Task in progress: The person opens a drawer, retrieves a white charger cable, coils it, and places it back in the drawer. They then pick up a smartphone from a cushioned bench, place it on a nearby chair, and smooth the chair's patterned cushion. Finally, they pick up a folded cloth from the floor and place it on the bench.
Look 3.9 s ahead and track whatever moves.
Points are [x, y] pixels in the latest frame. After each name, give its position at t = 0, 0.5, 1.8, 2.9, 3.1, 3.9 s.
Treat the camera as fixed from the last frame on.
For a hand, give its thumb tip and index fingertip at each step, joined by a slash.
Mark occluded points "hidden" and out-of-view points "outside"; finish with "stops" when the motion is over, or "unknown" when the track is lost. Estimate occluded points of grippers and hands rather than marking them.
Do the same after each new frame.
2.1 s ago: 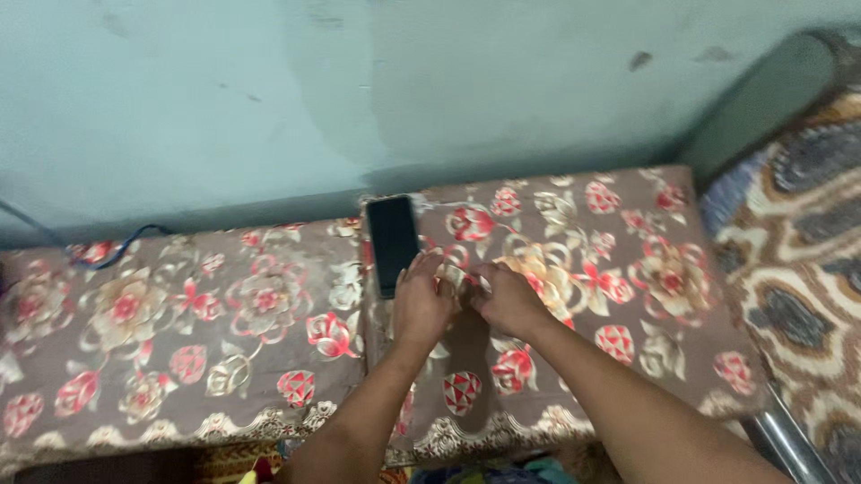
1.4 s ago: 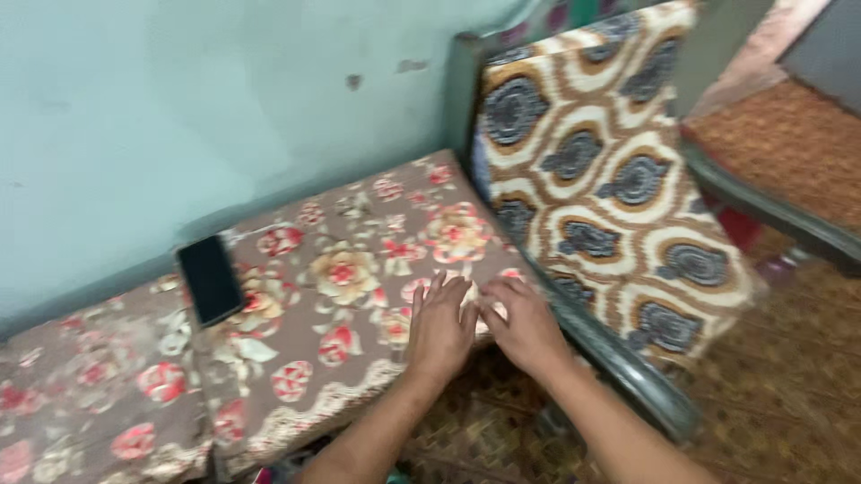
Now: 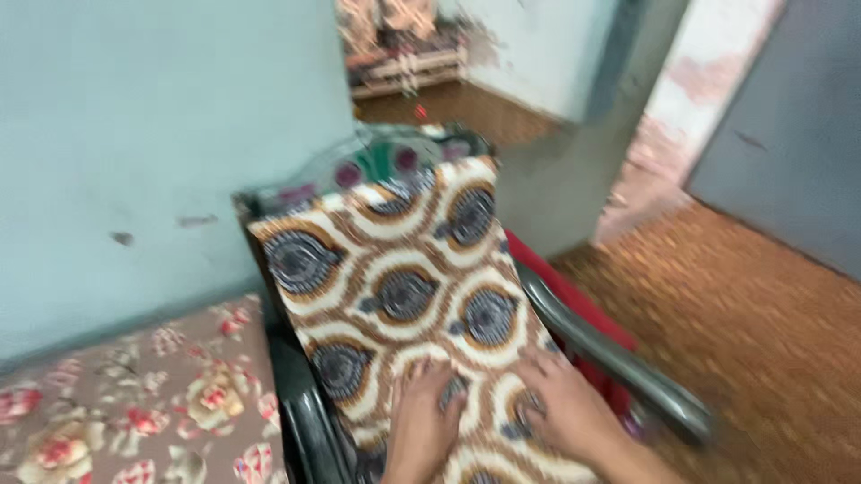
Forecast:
patterned back cushion: [393, 269] [393, 269] [412, 250] [460, 279] [447, 306] [467, 326]
left hand: [460, 394]/[452, 363] [422, 288]/[408, 273] [402, 243]/[394, 218] [458, 246]/[449, 255] [479, 264]/[471, 268] [492, 264]/[488, 264]
right hand: [527, 407]/[509, 359] [473, 263]/[463, 243] [427, 210]/[427, 212] [460, 233]/[455, 233] [472, 258]/[461, 262] [476, 274]/[479, 286]

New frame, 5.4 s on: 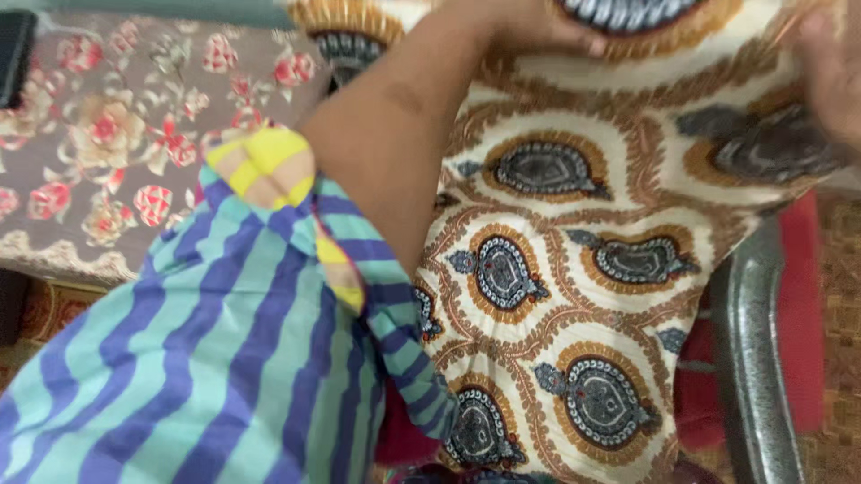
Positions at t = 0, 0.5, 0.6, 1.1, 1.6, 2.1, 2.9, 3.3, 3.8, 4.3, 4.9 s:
patterned back cushion: [565, 94] [577, 94] [579, 94] [589, 94] [607, 130] [607, 130] [607, 130] [607, 130] [607, 130] [609, 128] [592, 119]

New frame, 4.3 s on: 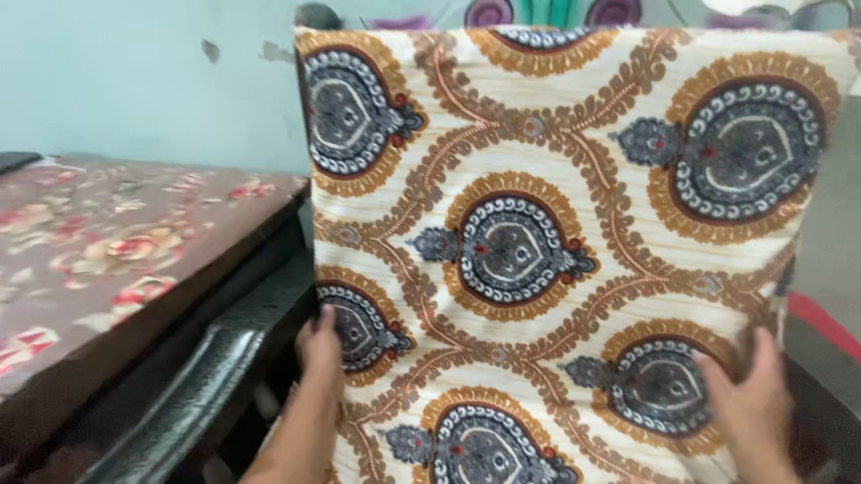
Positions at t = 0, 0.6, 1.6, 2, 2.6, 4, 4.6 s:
patterned back cushion: [545, 222] [524, 212] [547, 260] stops
left hand: [329, 307]/[325, 313] [302, 310]/[310, 305] [514, 428]/[508, 393] [527, 392]/[508, 358] [444, 393]/[445, 360] [478, 388]/[464, 367] [458, 390]/[443, 356]
right hand: [704, 362]/[767, 329] [661, 349]/[722, 312] [559, 419]/[553, 397] [532, 395]/[544, 365] [618, 417]/[614, 382] [514, 402]/[521, 377] [548, 418]/[566, 385]

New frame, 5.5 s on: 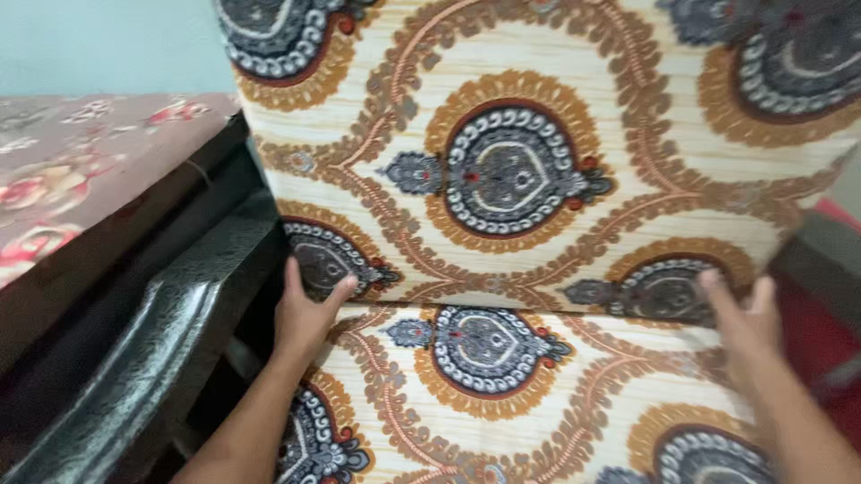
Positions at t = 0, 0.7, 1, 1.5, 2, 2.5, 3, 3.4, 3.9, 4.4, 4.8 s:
patterned back cushion: [531, 148] [560, 166] stops
left hand: [350, 276]/[294, 254] [389, 320]/[359, 304] [373, 425]/[329, 372] outside outside outside outside outside outside outside outside
right hand: [706, 279]/[749, 279] [631, 304]/[665, 285] [589, 407]/[634, 357] outside outside outside outside outside outside outside outside

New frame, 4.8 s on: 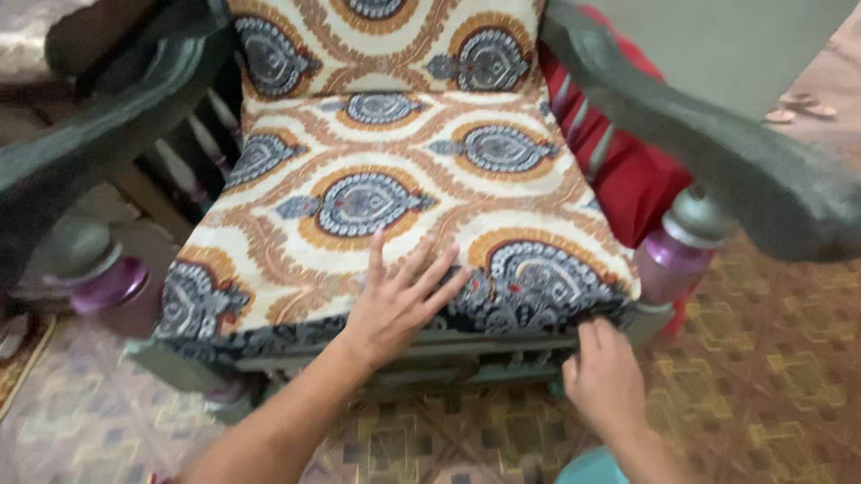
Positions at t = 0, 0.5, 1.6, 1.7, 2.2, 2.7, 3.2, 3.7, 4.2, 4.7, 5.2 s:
patterned seat cushion: [397, 215] [397, 215] [397, 215] [397, 215] [420, 232] [431, 214] [412, 238] [414, 239] [423, 238] [406, 220] [417, 212]
left hand: [428, 301]/[466, 270] [412, 313]/[458, 278] [370, 385]/[377, 332] [372, 383]/[372, 327] [390, 353]/[378, 361] [385, 315]/[380, 301] [381, 293]/[379, 278] [376, 296]/[374, 275] [418, 326]/[410, 302] [421, 289]/[434, 271] [435, 283]/[444, 269]
right hand: [571, 363]/[583, 326] [556, 356]/[567, 351] [470, 375]/[449, 340] [452, 383]/[424, 339] [468, 437]/[459, 375] [484, 334]/[494, 331] [462, 235]/[474, 233] [465, 237]/[475, 232] [465, 246]/[473, 239] [469, 273]/[473, 263] [620, 295]/[591, 278]

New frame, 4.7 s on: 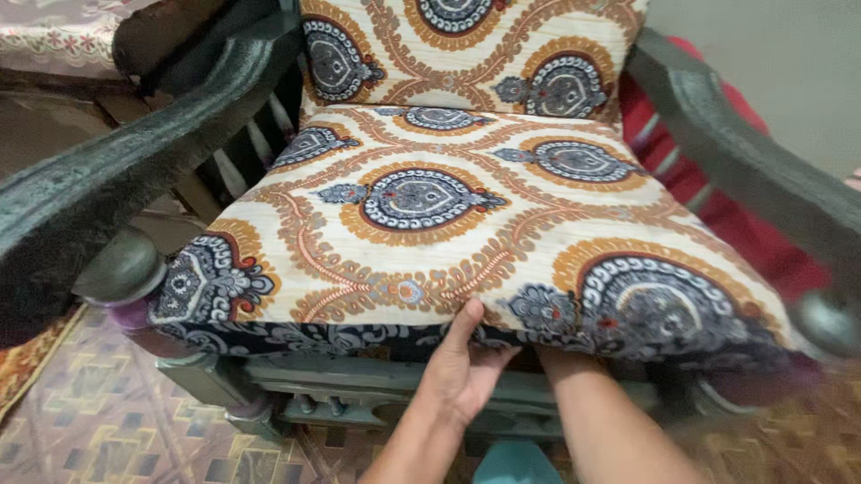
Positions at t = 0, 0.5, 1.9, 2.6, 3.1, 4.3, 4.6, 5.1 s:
patterned seat cushion: [455, 229] [471, 228] [450, 241] [455, 233] [450, 241] [448, 253] stops
left hand: [478, 311]/[491, 289] [490, 303]/[498, 287] [466, 343]/[489, 349] [297, 335]/[313, 314] [274, 308]/[281, 300] [244, 318]/[262, 315] [240, 342]/[217, 339] [315, 245]/[246, 231]
right hand: [523, 292]/[527, 281] [728, 345]/[682, 317] [631, 325]/[575, 316] [633, 334]/[583, 320] [620, 329]/[579, 333] [650, 366]/[686, 354] [656, 367]/[683, 349] [638, 264]/[678, 243]

